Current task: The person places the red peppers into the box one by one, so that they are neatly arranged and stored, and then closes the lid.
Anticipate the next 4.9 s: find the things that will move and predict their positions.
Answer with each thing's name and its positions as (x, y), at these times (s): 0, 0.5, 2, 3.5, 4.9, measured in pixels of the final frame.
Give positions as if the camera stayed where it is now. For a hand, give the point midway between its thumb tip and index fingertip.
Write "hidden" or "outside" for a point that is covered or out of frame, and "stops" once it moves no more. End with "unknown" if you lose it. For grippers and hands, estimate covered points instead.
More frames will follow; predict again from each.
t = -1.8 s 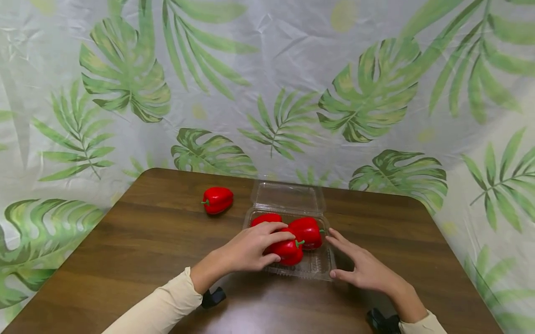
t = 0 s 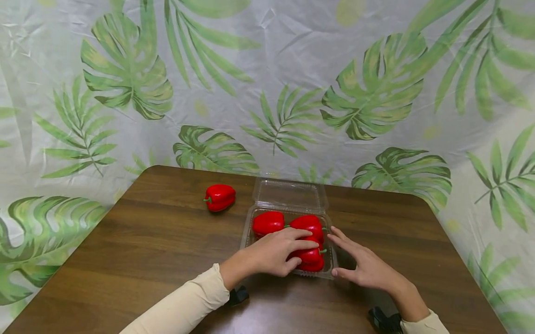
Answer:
red bell pepper: (220, 198) (220, 198) (220, 198) (220, 197) (209, 205)
left hand: (312, 252) (313, 254) (254, 198) (226, 194) (213, 199)

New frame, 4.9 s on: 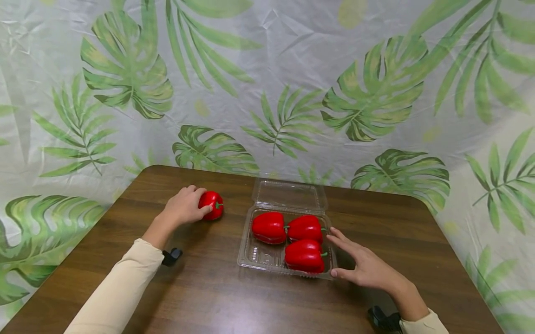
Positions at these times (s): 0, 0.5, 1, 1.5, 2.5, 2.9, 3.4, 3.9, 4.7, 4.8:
red bell pepper: (209, 205) (207, 208) (207, 209) (207, 209) (218, 208) (240, 220) (255, 234) (266, 243) (267, 251) (267, 251)
left hand: (213, 199) (212, 204) (215, 207) (216, 210) (227, 210) (249, 222) (263, 236) (274, 249) stops

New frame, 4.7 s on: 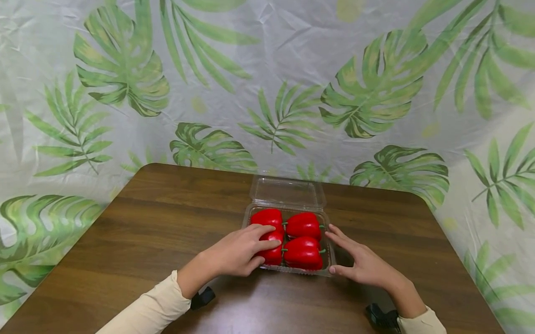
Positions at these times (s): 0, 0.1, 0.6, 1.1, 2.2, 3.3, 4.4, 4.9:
left hand: (275, 249) (275, 249) (274, 249) (274, 247) (258, 214) (256, 188) (257, 177) (256, 174)

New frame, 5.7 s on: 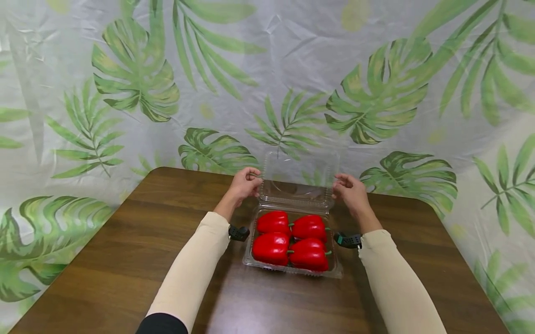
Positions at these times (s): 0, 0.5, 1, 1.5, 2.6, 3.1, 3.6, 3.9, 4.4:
left hand: (265, 178) (265, 178) (265, 175) (264, 158) (265, 166) (264, 163) (265, 165) (265, 169) (263, 176)
right hand: (336, 180) (337, 181) (338, 180) (340, 181) (351, 168) (348, 168) (350, 171) (351, 174) (352, 182)

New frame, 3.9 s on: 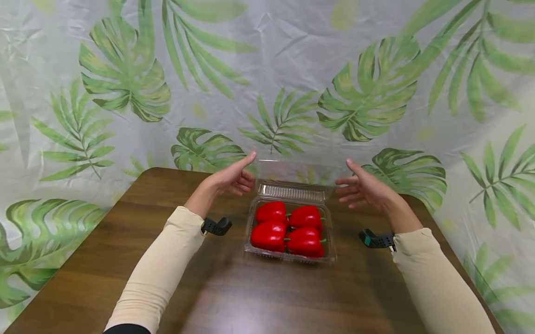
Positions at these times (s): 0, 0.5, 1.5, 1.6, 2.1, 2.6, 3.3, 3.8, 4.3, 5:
left hand: (258, 168) (257, 175) (256, 187) (255, 189) (255, 199) (254, 209) (253, 222) stops
right hand: (343, 172) (345, 179) (341, 193) (339, 196) (340, 211) (336, 221) (332, 231) (330, 234) stops

